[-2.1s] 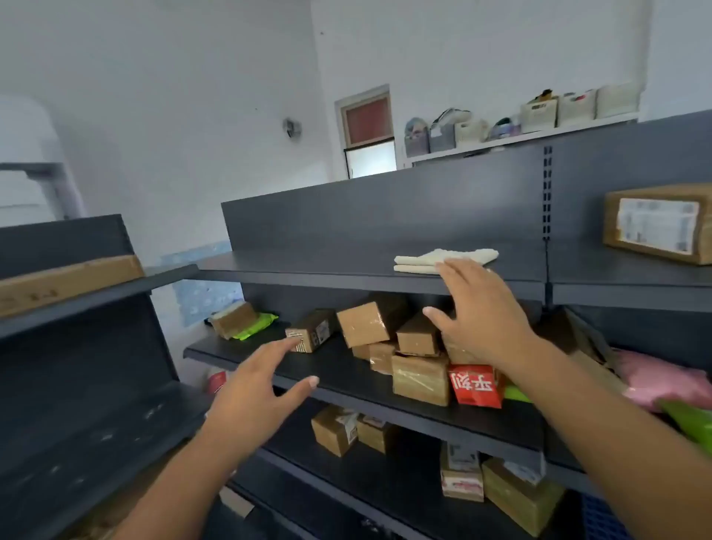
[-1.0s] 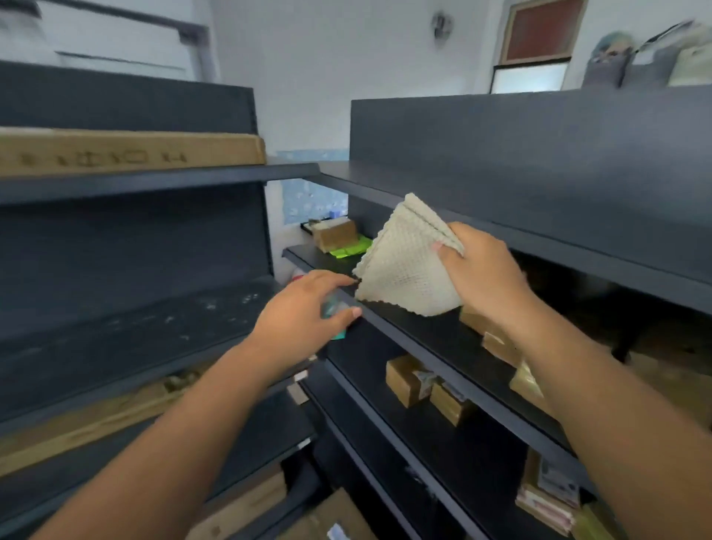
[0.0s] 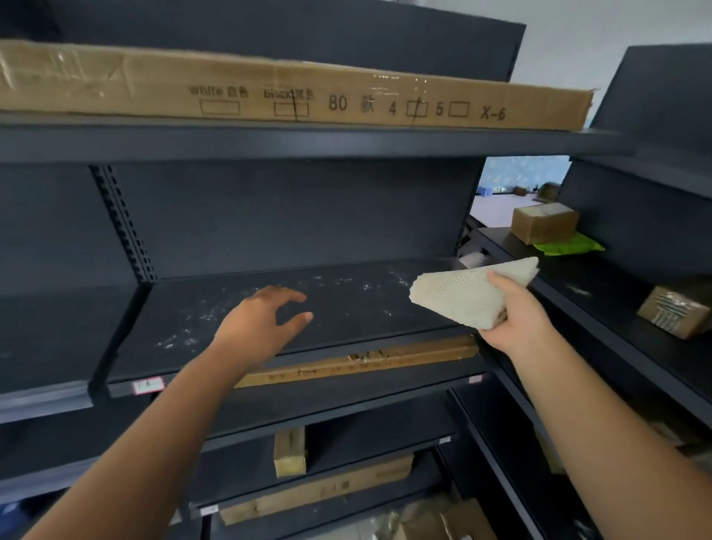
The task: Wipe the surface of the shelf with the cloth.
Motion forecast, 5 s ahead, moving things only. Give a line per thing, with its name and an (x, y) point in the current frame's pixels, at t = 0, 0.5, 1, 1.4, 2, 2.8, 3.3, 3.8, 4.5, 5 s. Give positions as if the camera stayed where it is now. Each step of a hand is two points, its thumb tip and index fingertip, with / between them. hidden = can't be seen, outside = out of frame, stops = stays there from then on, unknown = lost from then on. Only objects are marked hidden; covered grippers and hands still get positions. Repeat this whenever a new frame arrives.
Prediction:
cream cleaning cloth: (469, 293) (479, 254) (339, 301) (390, 261) (322, 303) (459, 247) (271, 284) (365, 233) (189, 306) (333, 259)
left hand: (309, 312)/(304, 297) (269, 335)/(264, 327) (226, 362)/(226, 354) (218, 360)/(225, 355) (220, 363)/(225, 354) (227, 357)/(228, 352) (228, 367)/(226, 354) (225, 366)/(225, 354) (145, 389)/(146, 362) (119, 386)/(117, 361)
right hand: (482, 272)/(482, 272) (470, 278)/(471, 260) (319, 314)/(322, 318) (410, 247)/(401, 253) (302, 320)/(302, 315) (450, 262)/(454, 262) (251, 293)/(252, 298) (361, 250)/(363, 245) (195, 301)/(192, 305) (326, 278)/(332, 263)

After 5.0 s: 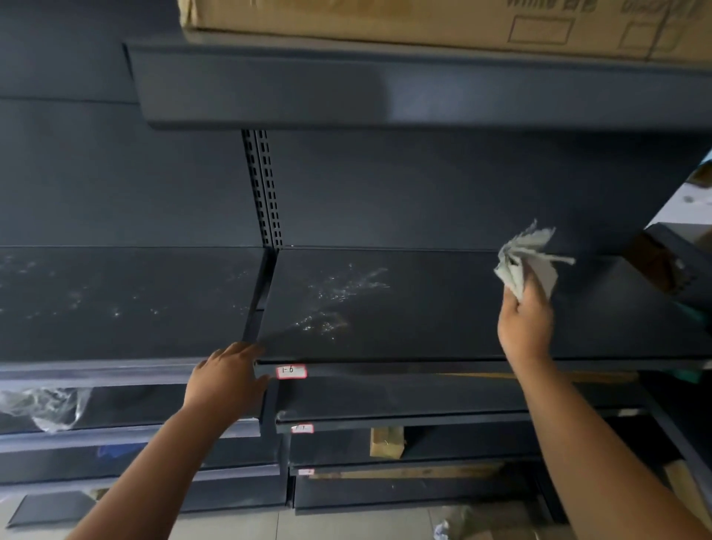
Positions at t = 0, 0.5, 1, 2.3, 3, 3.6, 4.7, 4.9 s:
cream cleaning cloth: (527, 261) (332, 289) (578, 244) (385, 275) (408, 243) (280, 238) (343, 217) (344, 269)
left hand: (269, 372)/(263, 341) (273, 362)/(290, 353) (303, 353)/(320, 349) (205, 352)/(214, 336) (174, 353)/(174, 353) (175, 356)/(164, 360) (147, 370)/(152, 362) (114, 359)/(115, 363)
right hand: (509, 282)/(516, 263) (342, 285)/(336, 289) (570, 265)/(571, 257) (361, 282)/(361, 283) (399, 263)/(406, 261) (302, 231)/(295, 231) (331, 229)/(337, 222) (321, 270)/(330, 271)

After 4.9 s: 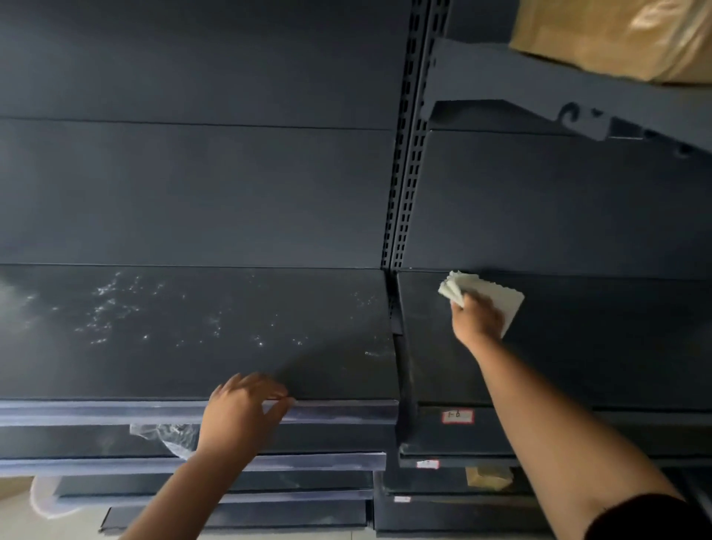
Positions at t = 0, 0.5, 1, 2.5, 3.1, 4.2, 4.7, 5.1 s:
cream cleaning cloth: (484, 298) (396, 257) (381, 330) (397, 239) (202, 282) (88, 302) (271, 315) (79, 287)
left hand: (286, 400)/(283, 402) (211, 396)/(188, 405) (173, 391)/(150, 404) (175, 390)/(145, 407) (174, 398)/(145, 407) outside (7, 393)/outside outside
right hand: (458, 299)/(464, 299) (415, 246)/(410, 245) (353, 343)/(362, 335) (389, 249)/(392, 245) (204, 277)/(205, 280) (94, 296)/(99, 293) (247, 314)/(261, 309) (84, 289)/(87, 289)

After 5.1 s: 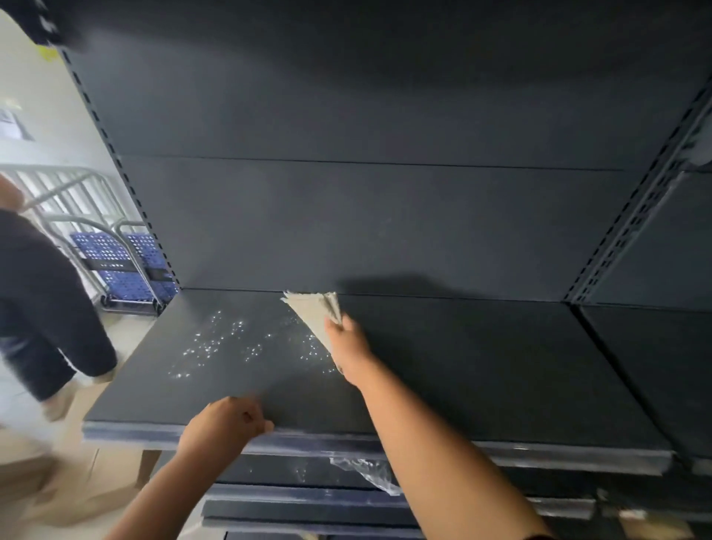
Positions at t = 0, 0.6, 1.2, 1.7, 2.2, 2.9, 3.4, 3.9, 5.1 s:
cream cleaning cloth: (316, 316) (439, 308) (343, 289) (343, 350) (233, 332) (223, 321) (323, 276) (176, 301) (109, 311)
left hand: (272, 425)/(252, 434) (272, 425)/(254, 432) (269, 424)/(252, 427) (177, 423)/(166, 426) (114, 418)/(114, 421) (130, 411)/(127, 413) (128, 417)/(124, 416) (127, 414)/(120, 414) (53, 441)/(65, 430)
right hand: (324, 319)/(319, 319) (413, 312)/(416, 314) (363, 277)/(358, 276) (317, 369)/(320, 352) (250, 322)/(249, 314) (195, 334)/(201, 326) (310, 288)/(318, 277) (166, 303)/(170, 306) (111, 305)/(120, 307)

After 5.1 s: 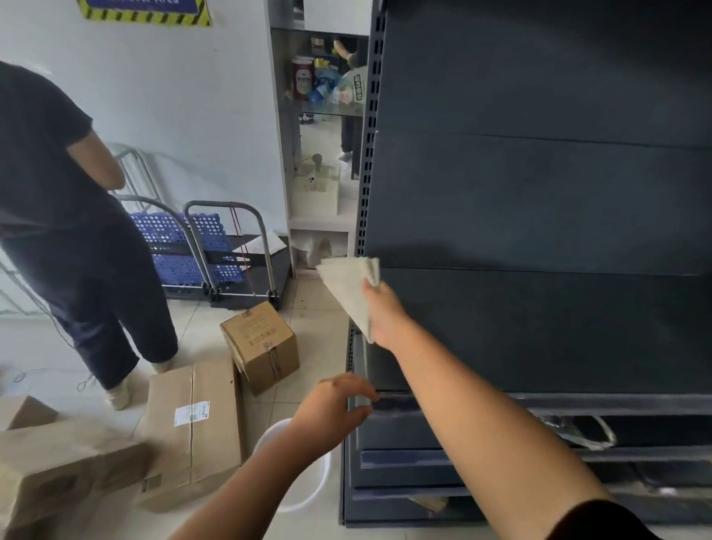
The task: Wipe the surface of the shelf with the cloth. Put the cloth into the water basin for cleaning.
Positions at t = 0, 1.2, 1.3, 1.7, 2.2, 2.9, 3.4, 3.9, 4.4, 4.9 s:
cream cleaning cloth: (350, 287) (442, 286) (494, 260) (424, 313) (436, 224) (294, 342) (239, 388) (242, 412) (253, 427) (282, 453)
left hand: (372, 409)/(381, 398) (320, 413)/(329, 404) (339, 410)/(351, 397) (374, 417)/(384, 403) (350, 435)/(359, 421) (245, 388)/(251, 378) (219, 380)/(232, 374) (215, 408)/(220, 398) (229, 433)/(235, 410) (264, 453)/(271, 441)
right hand: (361, 281)/(355, 283) (450, 282)/(449, 274) (495, 283)/(498, 268) (399, 322)/(395, 315) (437, 241)/(432, 235) (309, 321)/(306, 316) (261, 367)/(259, 365) (276, 408)/(276, 394) (280, 424)/(276, 415) (299, 454)/(298, 448)

